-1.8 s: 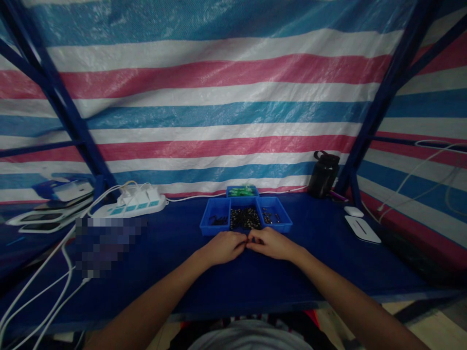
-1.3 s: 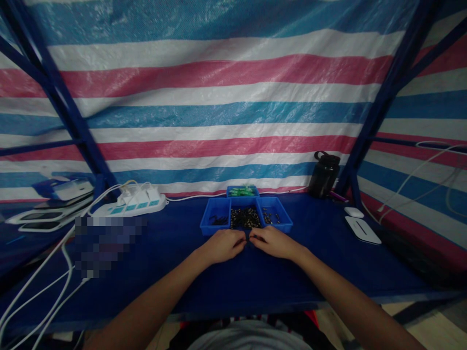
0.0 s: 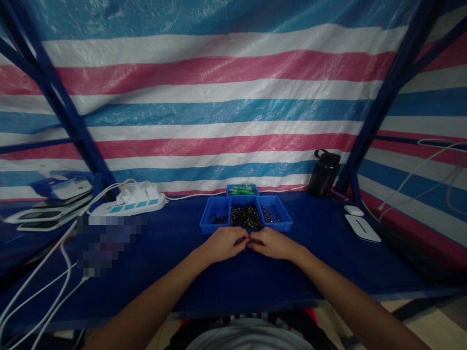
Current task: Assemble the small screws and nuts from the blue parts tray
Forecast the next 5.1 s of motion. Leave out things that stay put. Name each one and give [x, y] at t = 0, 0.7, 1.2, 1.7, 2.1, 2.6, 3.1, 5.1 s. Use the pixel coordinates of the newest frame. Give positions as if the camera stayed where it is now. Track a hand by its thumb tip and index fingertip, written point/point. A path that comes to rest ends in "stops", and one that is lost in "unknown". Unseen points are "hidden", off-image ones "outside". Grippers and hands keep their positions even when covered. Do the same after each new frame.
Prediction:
small black screw with nut: [248, 241] [247, 240] [248, 239] [247, 237] [251, 241] [247, 240] [223, 214] hidden
left hand: [246, 241]/[247, 244] [245, 243]/[244, 247] [246, 244]/[245, 247] [244, 238]/[244, 240] [249, 244]/[250, 245] [243, 243]/[242, 247] [223, 215]/[223, 217] [244, 242]/[242, 244]
right hand: [250, 246]/[250, 248] [249, 246]/[251, 244] [249, 242]/[251, 244] [252, 242]/[252, 243] [250, 247]/[250, 249] [250, 243]/[251, 241] [252, 243]/[248, 236] [237, 325]/[239, 324]

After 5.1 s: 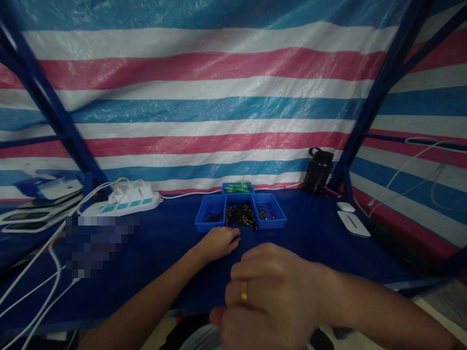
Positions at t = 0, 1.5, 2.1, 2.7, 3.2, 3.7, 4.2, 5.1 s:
right hand: [229, 320]/[231, 320] [245, 240]/[246, 242] [244, 242]/[246, 245] [244, 240]/[246, 244] [244, 241]/[245, 243] stops

